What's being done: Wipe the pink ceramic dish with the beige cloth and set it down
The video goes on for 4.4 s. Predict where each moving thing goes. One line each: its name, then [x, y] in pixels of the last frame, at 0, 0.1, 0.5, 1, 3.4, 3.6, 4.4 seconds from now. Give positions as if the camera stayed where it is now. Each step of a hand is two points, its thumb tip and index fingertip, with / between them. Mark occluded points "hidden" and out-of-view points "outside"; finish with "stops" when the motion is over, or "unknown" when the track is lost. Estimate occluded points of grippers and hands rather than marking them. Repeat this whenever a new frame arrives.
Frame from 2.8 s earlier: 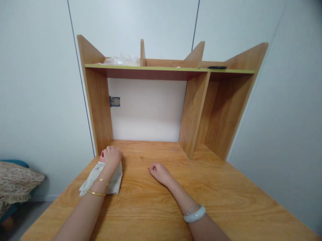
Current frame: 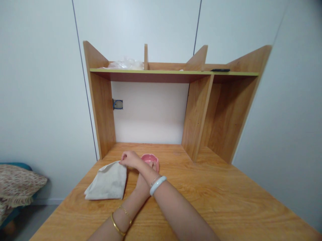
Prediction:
beige cloth: [108, 182] [112, 173] [162, 134] [174, 150] [163, 170] [163, 170] [166, 168]
right hand: [121, 163]/[121, 162] [127, 151]/[127, 151] [162, 125]/[163, 127] [177, 126]/[178, 128] [156, 163]/[158, 165] [157, 164]/[157, 164] [157, 162]/[157, 167]

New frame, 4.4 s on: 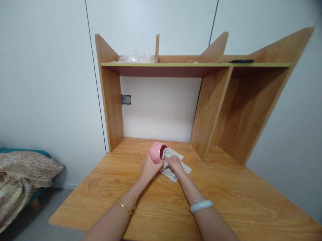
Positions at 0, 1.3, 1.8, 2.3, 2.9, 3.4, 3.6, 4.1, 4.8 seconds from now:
pink ceramic dish: hidden [160, 157] [162, 150] [159, 153] [158, 153] [159, 149] [158, 149] [160, 155] [160, 150]
beige cloth: [174, 165] [175, 167] hidden hidden [169, 175] stops
right hand: [165, 158]/[164, 163] [165, 158]/[170, 148] unknown

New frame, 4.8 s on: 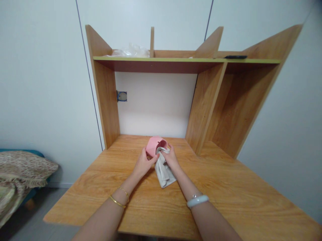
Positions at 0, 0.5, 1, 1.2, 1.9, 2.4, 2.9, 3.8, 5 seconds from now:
left hand: [158, 155]/[152, 148] [157, 157]/[150, 149] [158, 155]/[150, 145] [159, 155]/[154, 148] [157, 157]/[149, 151] [153, 150]/[148, 144] [159, 154]/[155, 148] stops

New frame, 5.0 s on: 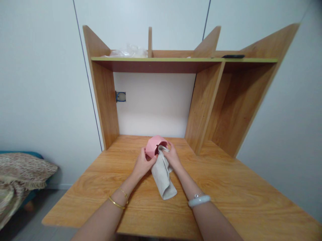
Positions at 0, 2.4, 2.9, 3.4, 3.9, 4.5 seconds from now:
right hand: [161, 150]/[167, 141] [160, 149]/[164, 143] [164, 150]/[169, 139] [167, 146]/[173, 139] [161, 150]/[167, 143] [164, 149]/[168, 139]

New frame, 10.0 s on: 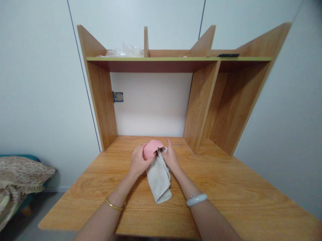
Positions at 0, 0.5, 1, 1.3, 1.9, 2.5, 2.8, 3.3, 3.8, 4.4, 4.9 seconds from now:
pink ceramic dish: [152, 149] [157, 142] [154, 145] [152, 149] [153, 146] [152, 146] [153, 149] [153, 148] [156, 143] [152, 147] [151, 150]
beige cloth: [159, 178] [160, 172] [160, 176] [161, 179] [159, 177] [158, 176] [159, 179] [159, 178] [161, 173] [158, 178] [160, 180]
left hand: [154, 154]/[149, 145] [153, 152]/[146, 142] [154, 153]/[150, 151] [152, 155]/[149, 152] [150, 150]/[149, 146] [153, 152]/[149, 150] [154, 156]/[148, 152] [154, 154]/[150, 148] [155, 152]/[149, 143] [154, 153]/[149, 151] [153, 154]/[149, 151]

